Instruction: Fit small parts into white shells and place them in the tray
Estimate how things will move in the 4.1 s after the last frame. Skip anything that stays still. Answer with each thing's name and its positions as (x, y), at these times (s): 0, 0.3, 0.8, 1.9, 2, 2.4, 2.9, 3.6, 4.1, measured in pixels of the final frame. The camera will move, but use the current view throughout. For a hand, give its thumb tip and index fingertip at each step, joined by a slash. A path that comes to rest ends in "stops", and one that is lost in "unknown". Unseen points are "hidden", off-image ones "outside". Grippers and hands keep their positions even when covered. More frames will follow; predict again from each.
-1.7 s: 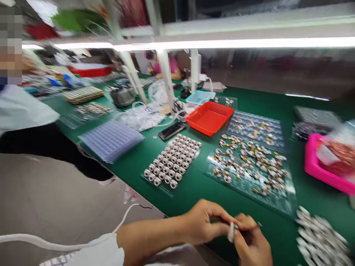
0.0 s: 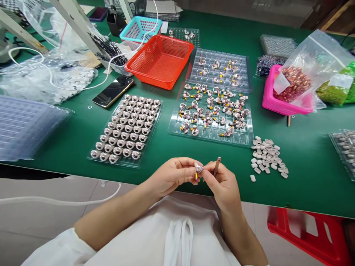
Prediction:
white curved earbud shell: (198, 168) (195, 175) (194, 169) (194, 170) (195, 171) (195, 174) (191, 163) (197, 168) (198, 173)
metal tweezers: (216, 168) (231, 173) (236, 188) (231, 181) (232, 181) (235, 181) (236, 175) (212, 171) (217, 173)
left hand: (200, 169)/(202, 169) (200, 174)/(200, 170) (193, 169)/(198, 165) (192, 168)/(199, 166) (193, 169)/(199, 167) (192, 171)/(199, 174) (197, 163)/(197, 164) (200, 167)/(201, 162) (202, 172)/(201, 168)
right hand: (203, 170)/(200, 176) (221, 171)/(209, 168) (233, 189)/(230, 181) (223, 181)/(220, 177) (225, 180)/(220, 178) (225, 181)/(220, 180) (230, 173)/(219, 175) (199, 173)/(197, 174) (204, 173)/(203, 176)

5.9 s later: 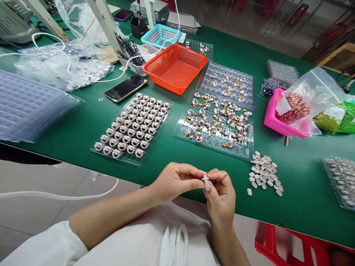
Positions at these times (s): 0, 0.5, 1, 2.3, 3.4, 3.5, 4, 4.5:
white curved earbud shell: (206, 183) (200, 175) (199, 175) (201, 179) (199, 178) (199, 179) stops
metal tweezers: (216, 182) (230, 184) (277, 206) (222, 183) (222, 187) (222, 187) (222, 186) (222, 183)
small white cover cap: hidden hidden hidden (207, 175) (204, 180) stops
left hand: (207, 186)/(207, 177) (205, 177)/(205, 173) (202, 174)/(201, 173) (206, 177)/(205, 175) (206, 178)/(205, 175) (207, 178)/(205, 175) (199, 179)/(205, 175) (198, 179)/(209, 174)
right hand: (206, 181)/(209, 181) (224, 181)/(216, 180) (262, 197)/(252, 190) (208, 178)/(209, 175) (205, 184)/(206, 181) (205, 184)/(206, 180) (204, 182)/(205, 178) (205, 181)/(205, 177)

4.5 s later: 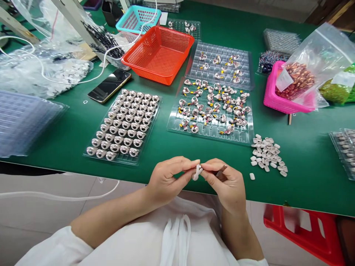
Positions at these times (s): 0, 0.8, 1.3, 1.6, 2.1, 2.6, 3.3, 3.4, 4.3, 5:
metal tweezers: (220, 172) (223, 175) (223, 174) (218, 178) (217, 182) (218, 183) (214, 184) (212, 184) (210, 191) (210, 187)
left hand: (195, 171)/(205, 164) (197, 171)/(208, 166) (204, 173)/(205, 170) (203, 168)/(202, 164) (204, 171)/(206, 167) (205, 171)/(205, 166) (203, 173)/(206, 167) stops

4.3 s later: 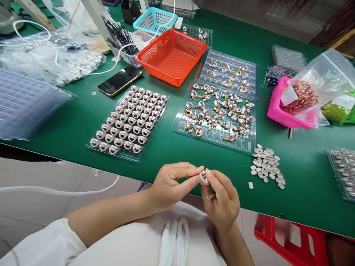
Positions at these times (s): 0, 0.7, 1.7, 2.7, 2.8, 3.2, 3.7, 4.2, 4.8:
white curved earbud shell: (204, 178) (204, 177) (203, 187) (200, 186) (200, 187) (199, 187) (198, 188) (197, 192) (208, 191)
metal tweezers: (211, 196) (211, 192) (222, 182) (219, 187) (219, 187) (217, 190) (219, 198) (212, 196) (220, 196)
small white cover cap: (204, 174) (203, 173) (204, 183) (203, 181) (203, 182) (202, 183) (203, 185) (204, 184) (205, 183)
left hand: (202, 178)/(210, 174) (204, 177)/(207, 172) (207, 188)/(205, 181) (205, 185)/(207, 180) (205, 185)/(205, 181) (204, 184)/(199, 183) (205, 186)/(196, 180) (205, 190)/(198, 180) (210, 196)/(205, 178)
right hand: (204, 181)/(204, 172) (204, 180)/(203, 170) (208, 184)/(207, 183) (203, 185)/(204, 183) (202, 186)/(203, 184) (201, 187)/(202, 185) (202, 188)/(200, 187) (201, 195)/(195, 191) (205, 190)/(202, 182)

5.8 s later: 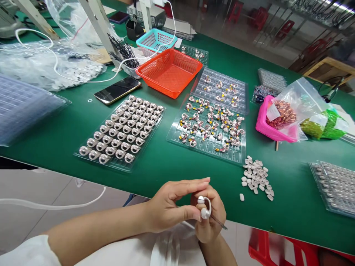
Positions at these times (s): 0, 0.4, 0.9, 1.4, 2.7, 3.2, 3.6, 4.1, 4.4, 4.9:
white curved earbud shell: (205, 208) (203, 199) (207, 183) (204, 182) (200, 182) (198, 182) (199, 182) (202, 182) (200, 186) (202, 190)
metal tweezers: (217, 220) (215, 206) (197, 198) (195, 197) (207, 186) (208, 187) (205, 184) (200, 193) (198, 195) (204, 193)
small white cover cap: (201, 199) (198, 193) (203, 184) (200, 183) (196, 182) (197, 182) (198, 182) (198, 182) (197, 188) (197, 189)
left hand: (204, 218)/(212, 184) (201, 207)/(208, 181) (198, 188)/(205, 181) (195, 185)/(202, 182) (192, 183)/(200, 182) (193, 182)/(199, 181) (193, 181)/(201, 181) (197, 182)/(204, 182) (196, 185)/(203, 188) (196, 189)/(203, 189)
right hand: (200, 209)/(195, 203) (200, 199)/(194, 198) (206, 182)/(197, 186) (202, 181)/(194, 184) (198, 184)/(196, 184) (195, 183)/(194, 183) (198, 180)/(196, 183) (201, 183)/(197, 186) (200, 188)/(195, 188) (200, 188)/(194, 186)

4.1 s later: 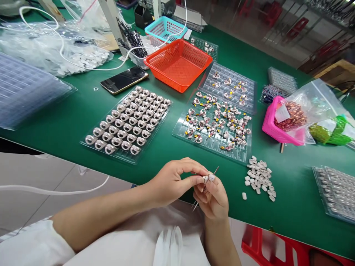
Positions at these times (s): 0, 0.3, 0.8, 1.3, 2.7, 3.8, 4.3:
white curved earbud shell: (209, 179) (207, 183) (208, 186) (202, 184) (197, 188) (195, 189) (191, 199)
metal tweezers: (205, 189) (204, 191) (210, 189) (214, 194) (207, 208) (202, 216) (202, 204)
small white cover cap: (205, 179) (203, 184) (203, 186) hidden (201, 186) (196, 188) (196, 192)
left hand: (204, 178)/(211, 179) (202, 182)/(210, 185) (202, 185)/(210, 186) (202, 196)/(205, 182) (200, 191)/(202, 180) (199, 198)/(203, 183) (199, 195)/(199, 184)
right hand: (207, 180)/(202, 182) (206, 184)/(201, 184) (206, 185)/(200, 183) (201, 184)/(201, 184) (199, 191)/(198, 180) (196, 196)/(195, 183) (194, 197)/(190, 185)

